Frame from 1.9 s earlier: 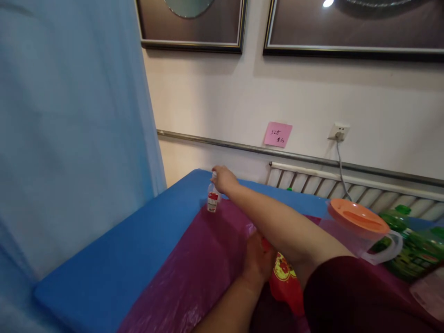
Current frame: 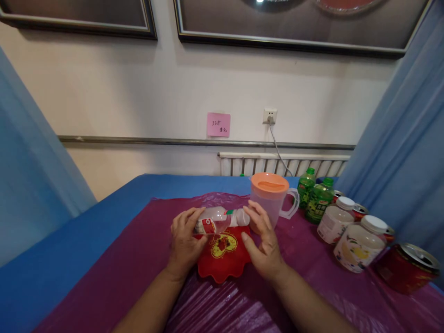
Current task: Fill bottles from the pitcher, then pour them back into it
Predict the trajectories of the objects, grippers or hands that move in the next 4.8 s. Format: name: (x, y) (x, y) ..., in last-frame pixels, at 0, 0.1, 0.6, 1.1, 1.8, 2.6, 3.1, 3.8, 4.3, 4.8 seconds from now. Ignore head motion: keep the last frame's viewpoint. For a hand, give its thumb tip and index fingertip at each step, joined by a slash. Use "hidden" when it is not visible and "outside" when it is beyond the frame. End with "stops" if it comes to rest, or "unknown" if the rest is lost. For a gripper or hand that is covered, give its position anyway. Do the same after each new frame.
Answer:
clear plastic bottle with red and green label: (218, 220) (218, 221) (222, 224) (213, 214) (217, 220) (218, 223) (219, 228) (219, 233) stops
white bottle cap: (245, 217) (245, 218) (250, 225) (260, 218) (277, 275) stops
clear pitcher with orange lid: (268, 198) (268, 198) (268, 198) (268, 198) (268, 198) (263, 204) (268, 180) (259, 179) stops
left hand: (202, 230)/(204, 210) (202, 230)/(204, 210) (204, 232)/(207, 210) (208, 225)/(200, 207) (222, 233)/(214, 216) (221, 237)/(211, 218) (222, 242)/(214, 219) (223, 246)/(217, 223) stops
right hand: (246, 232)/(245, 210) (245, 230)/(249, 206) (243, 231)/(245, 210) (253, 220)/(261, 210) (270, 282)/(273, 274) (284, 180)/(290, 196) (269, 146)/(286, 153) (246, 148)/(269, 151) (242, 155)/(265, 154) (239, 155)/(264, 153)

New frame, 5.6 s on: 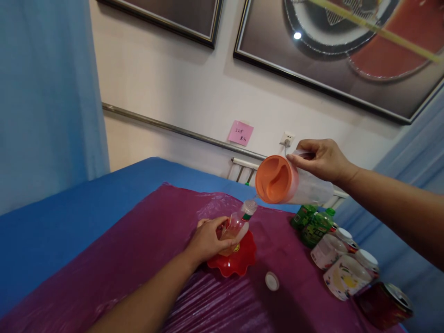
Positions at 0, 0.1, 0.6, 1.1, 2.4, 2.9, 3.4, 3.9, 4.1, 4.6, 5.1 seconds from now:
clear pitcher with orange lid: (293, 183) (293, 183) (293, 184) (293, 184) (292, 184) (295, 182) (294, 182) (287, 185) (285, 185) (279, 183) (278, 183)
right hand: (286, 158)/(304, 164) (286, 158)/(305, 164) (286, 158)/(304, 163) (285, 159)/(305, 164) (281, 159)/(303, 163) (283, 158)/(305, 162) (281, 159)/(303, 162) (277, 166)/(297, 166) (275, 167)/(294, 167) (269, 168)/(286, 168) (268, 169)/(285, 169)

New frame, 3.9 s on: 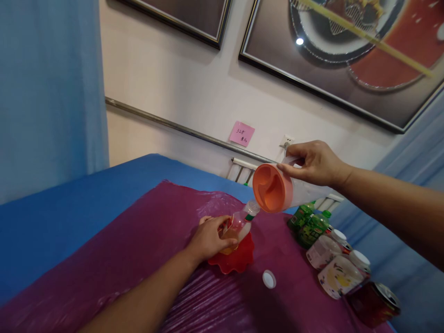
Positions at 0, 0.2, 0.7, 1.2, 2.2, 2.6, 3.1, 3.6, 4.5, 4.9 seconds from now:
white bottle cap: (269, 279) (269, 279) (269, 279) (269, 279) (269, 279) (269, 279) (270, 277) (274, 230) (265, 215) (266, 218)
clear pitcher with orange lid: (290, 185) (287, 185) (281, 183) (281, 183) (280, 209) (280, 213) (285, 205) stops
left hand: (237, 244)/(232, 219) (237, 244)/(232, 220) (237, 244)/(232, 220) (237, 243)/(232, 220) (233, 234)/(228, 211) (236, 235)/(232, 216) (237, 233)/(232, 213) (237, 235)/(231, 214) (238, 246)/(241, 222) (239, 245)/(241, 222)
right hand: (280, 167)/(299, 168) (278, 168)/(296, 169) (273, 169)/(289, 169) (271, 169)/(288, 170) unknown

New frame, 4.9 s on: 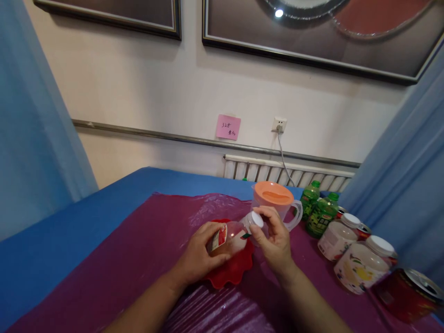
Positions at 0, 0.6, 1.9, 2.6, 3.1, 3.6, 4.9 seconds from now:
right hand: (252, 226)/(254, 211) (257, 224)/(257, 211) (258, 229)/(255, 213) (251, 232)/(258, 218) (251, 238)/(261, 215) (259, 234)/(263, 208) (246, 232)/(259, 208)

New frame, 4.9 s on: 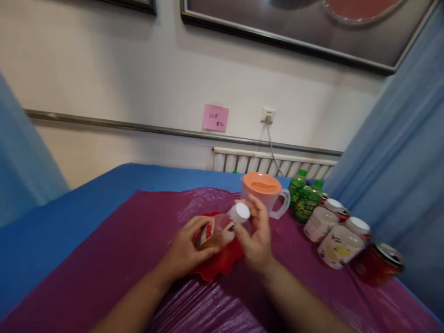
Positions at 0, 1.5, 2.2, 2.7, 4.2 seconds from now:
clear plastic bottle with red and green label: (220, 230) (366, 270) stops
white bottle cap: (241, 212) (395, 246) stops
clear pitcher with orange lid: (260, 193) (260, 193) (260, 193) (260, 193) (242, 188)
left hand: (219, 248)/(216, 223) (210, 224)/(205, 209) (150, 197)/(147, 195) (142, 206)/(146, 202) (168, 204)/(165, 194)
right hand: (234, 225)/(247, 201) (375, 265)/(412, 253) outside outside/(157, 332) (267, 177)/(269, 193)

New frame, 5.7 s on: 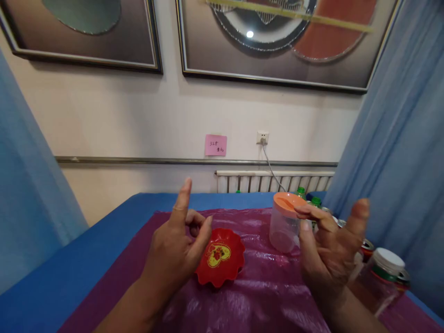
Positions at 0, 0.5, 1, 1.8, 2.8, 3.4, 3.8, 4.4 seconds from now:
left hand: (207, 219)/(187, 179) (198, 216)/(145, 202) (208, 205)/(180, 178) (210, 207)/(191, 181) (181, 244)/(176, 230) (107, 320)/(95, 303) (98, 312)/(91, 305) (221, 244)/(218, 229)
right hand: (302, 229)/(364, 205) (269, 223)/(318, 204) (263, 211)/(274, 181) (252, 216)/(257, 185) outside outside outside (332, 311)/(321, 290)

